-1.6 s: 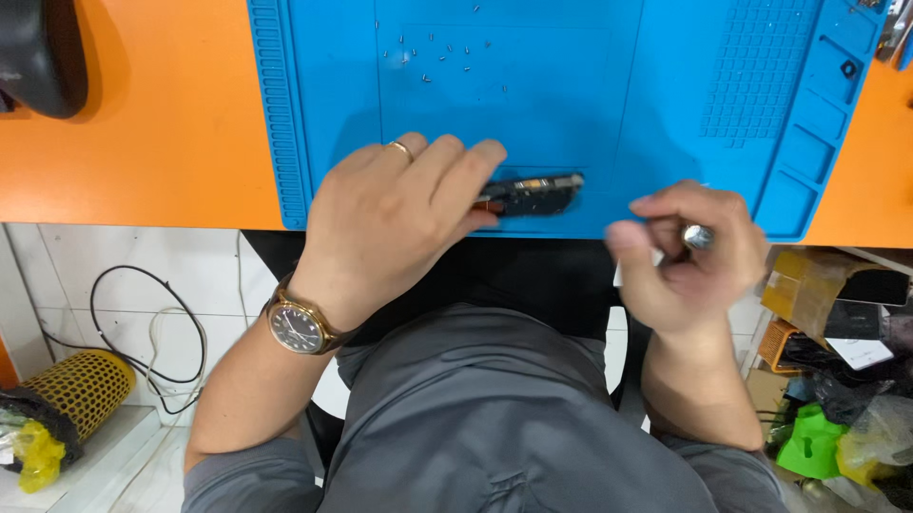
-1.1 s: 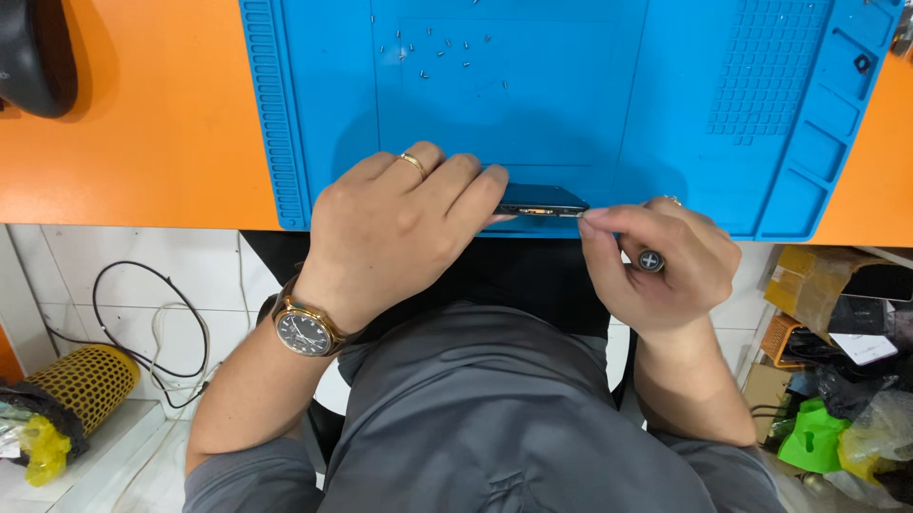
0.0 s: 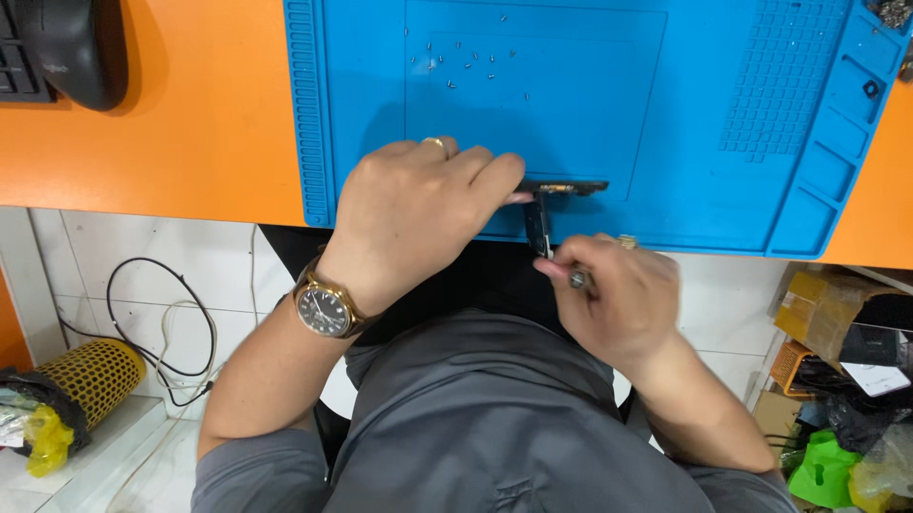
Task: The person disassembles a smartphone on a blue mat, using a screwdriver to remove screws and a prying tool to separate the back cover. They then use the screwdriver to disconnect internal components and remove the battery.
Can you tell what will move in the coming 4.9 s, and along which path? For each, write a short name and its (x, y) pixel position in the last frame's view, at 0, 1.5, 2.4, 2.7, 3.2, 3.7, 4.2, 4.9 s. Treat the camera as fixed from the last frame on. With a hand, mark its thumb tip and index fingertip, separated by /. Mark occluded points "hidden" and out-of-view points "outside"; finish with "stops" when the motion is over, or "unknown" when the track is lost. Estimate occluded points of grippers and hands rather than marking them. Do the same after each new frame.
opened black smartphone: (525, 187) (534, 194) (503, 207) (504, 207) (499, 180) (394, 141) (471, 177) (461, 176)
yellow-handled precision screwdriver: (579, 281) (691, 249) (644, 258) (622, 260) (577, 258) (647, 112) (719, 186) (712, 115)
black motherboard cover with camera cutouts: (539, 228) (571, 54) stops
narrow black speaker cover: hidden hidden hidden hidden (538, 206) (576, 75) (610, 76) (610, 76)
left hand: (529, 188)/(487, 184) (285, 255)/(319, 96) (531, 182)/(540, 191) (527, 180)/(538, 192) (542, 164)/(539, 159) (339, 124)/(389, 96) (492, 167)/(498, 138) (524, 217)/(518, 161)
right hand: (539, 259)/(563, 274) (634, 226)/(630, 196) (583, 210)/(608, 212) (556, 218)/(605, 220) (543, 214)/(554, 214) (607, 88)/(608, 78) (786, 184)/(716, 165) (685, 90)/(673, 103)

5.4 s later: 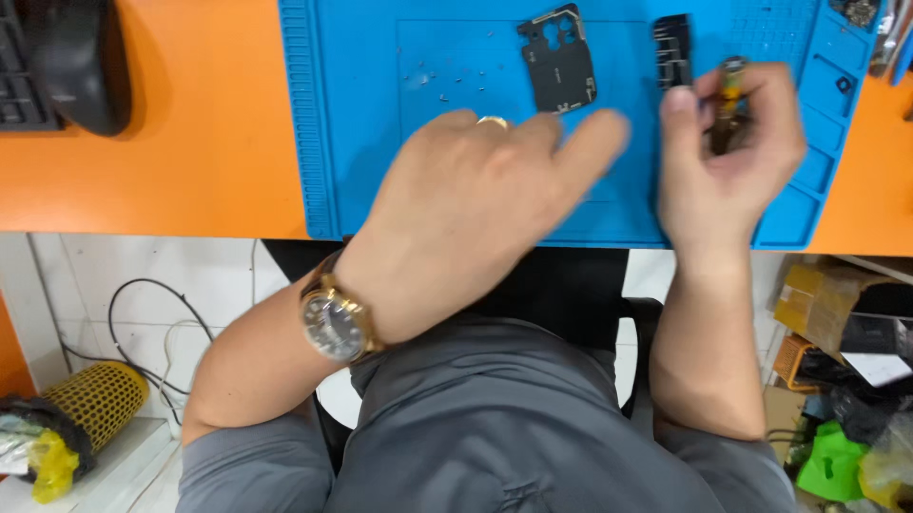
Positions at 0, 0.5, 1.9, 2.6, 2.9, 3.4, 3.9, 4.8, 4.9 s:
opened black smartphone: (472, 183) (491, 184) (474, 179) stops
yellow-handled precision screwdriver: (729, 103) (763, 99) (564, 272) (614, 116) (637, 89) (644, 179) (561, 193) (551, 184) (548, 182)
black motherboard cover with camera cutouts: (556, 60) (556, 60) (556, 60) (553, 69) (577, 70) (591, 159) (529, 175) stops
narrow black speaker cover: (672, 57) (689, 67) (354, 188) (333, 184) (343, 186) (329, 176) (358, 166) (386, 163) (390, 166)
left hand: (508, 155)/(568, 155) (429, 174)/(424, 141) (350, 174)/(341, 144) (355, 223)/(328, 140) (365, 224)/(350, 149) (350, 227)/(326, 135) (359, 175)/(344, 122) (382, 171)/(374, 122) (387, 172)/(380, 127)
right hand: (684, 86)/(703, 99) (717, 83)/(736, 71) (523, 220)/(519, 193) (561, 110)/(574, 10) (582, 122)/(582, 6) (578, 210)/(614, 101) (521, 213)/(546, 126) (518, 222)/(544, 126) (519, 221)/(542, 126)

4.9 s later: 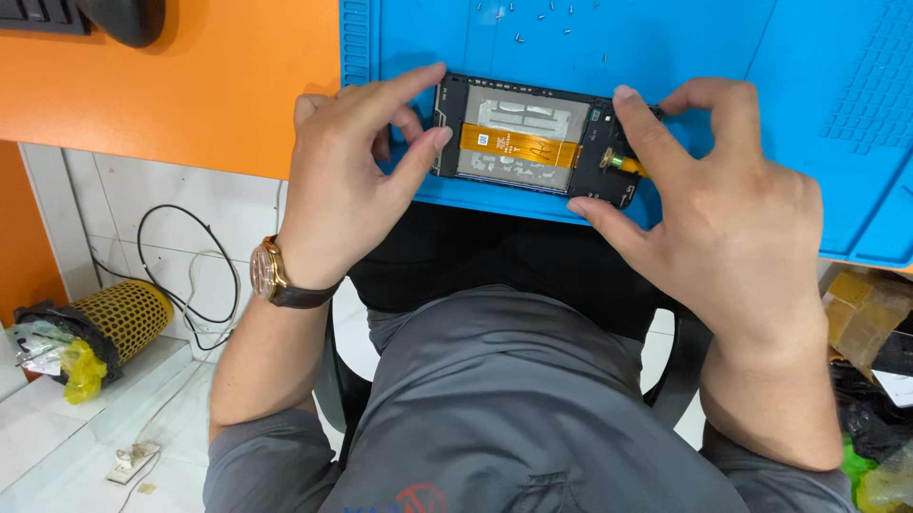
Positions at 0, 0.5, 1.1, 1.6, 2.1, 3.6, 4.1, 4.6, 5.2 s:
yellow-handled precision screwdriver: (626, 164) (609, 160) (605, 163) (630, 186) (654, 179) (713, 14) (800, 86) (779, 173) (762, 177)
black motherboard cover with camera cutouts: (608, 152) (608, 154) (610, 154) (628, 160) (616, 143) (617, 155) stops
narrow black speaker cover: (449, 125) (448, 149) (446, 140) (444, 132) stops
left hand: (445, 133)/(443, 78) (443, 137)/(458, 87) (439, 157)/(469, 87) (583, 229)/(621, 165) (604, 243)/(613, 176) (636, 254)/(646, 188) (633, 246)/(641, 190) (640, 204)/(626, 166) (642, 202)/(633, 162)
right hand: (583, 204)/(633, 97) (564, 204)/(614, 99) (570, 201)/(617, 100) (601, 204)/(640, 110) (612, 199)/(631, 108) (683, 23)/outside (783, 89)/(747, 63) (777, 168)/(738, 154) (751, 174)/(733, 155)

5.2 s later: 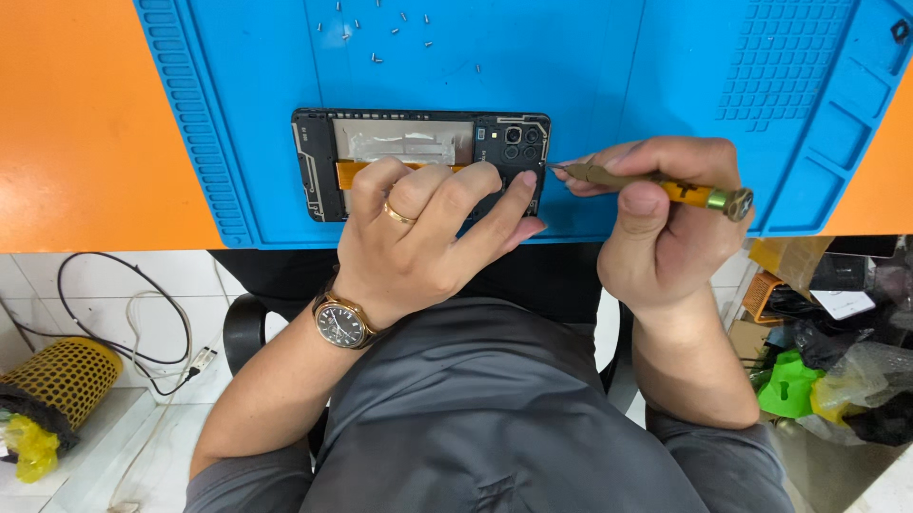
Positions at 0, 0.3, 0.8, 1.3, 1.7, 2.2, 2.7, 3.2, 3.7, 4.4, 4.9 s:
yellow-handled precision screwdriver: (656, 187) (649, 196) (588, 198) (559, 174) (563, 178) (557, 178) (552, 182) (571, 174) (589, 166) outside outside
left hand: (547, 218)/(529, 178) (545, 217)/(525, 179) (545, 219)/(518, 190) (538, 215)/(517, 195) (537, 229)/(494, 211) (536, 226)/(491, 218) (537, 227)/(489, 219) (540, 226)/(494, 214) (546, 228)/(498, 217) outside outside
right hand: (641, 191)/(627, 159) (626, 194)/(618, 169) (566, 215)/(537, 167) (593, 186)/(585, 184) (543, 217)/(635, 210) (551, 207)/(630, 209) (543, 208)/(624, 222) (570, 190)/(632, 231) (608, 207)/(601, 158) outside outside

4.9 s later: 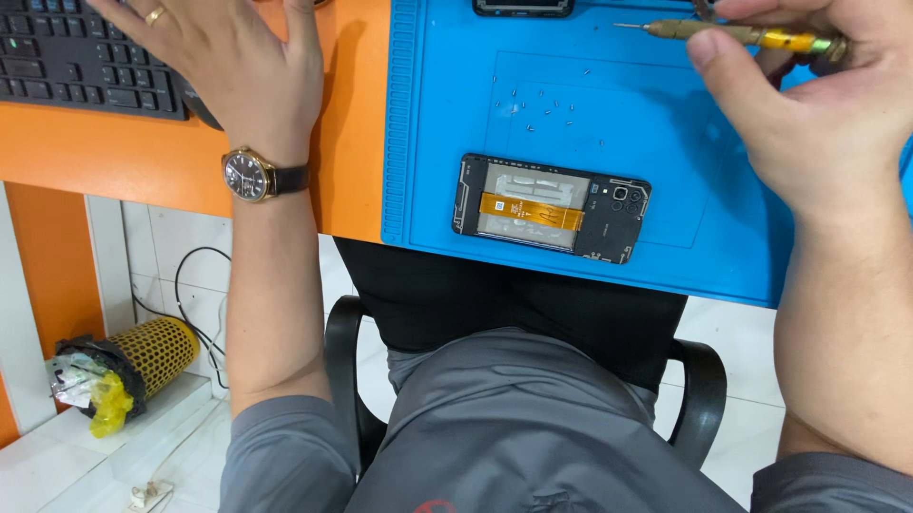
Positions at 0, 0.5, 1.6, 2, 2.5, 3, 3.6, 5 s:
yellow-handled precision screwdriver: (742, 36) (726, 54) (667, 78) (666, 83) (662, 91) (646, 105) (641, 113) (650, 101)
left hand: outside (496, 126)/(490, 93) (566, 113)/(547, 105) (568, 116)/(551, 112) (568, 117)/(544, 116) (567, 119)/(545, 112) outside unknown
right hand: (702, 31)/(729, 14) (689, 50)/(689, 53) (636, 85)/(658, 66) (629, 95)/(651, 71) (622, 101)/(639, 80) (605, 125)/(621, 89) (596, 128)/(612, 95) (610, 115)/(623, 92)

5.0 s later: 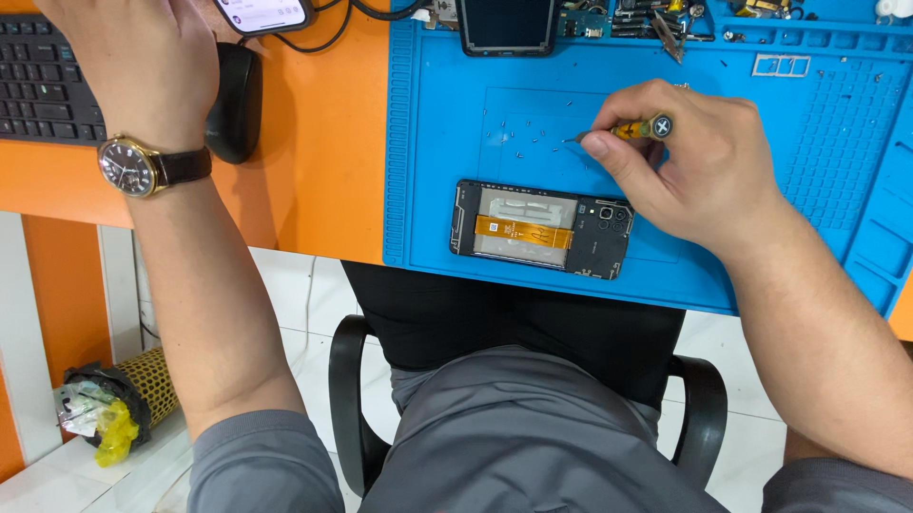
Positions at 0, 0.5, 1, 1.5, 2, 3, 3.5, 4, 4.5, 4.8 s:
yellow-handled precision screwdriver: (625, 130) (623, 134) (624, 135) (624, 136) (625, 137) (652, 131) (576, 171) (539, 189) (534, 194) (483, 186)
right hand: (589, 143)/(600, 122) (588, 149)/(597, 125) (589, 148)/(600, 125) (588, 151)/(601, 125) (587, 150)/(601, 128) (613, 134)/(632, 114) (551, 189)/(554, 164) (517, 200)/(511, 174) (512, 207)/(509, 177) (477, 199)/(448, 173)

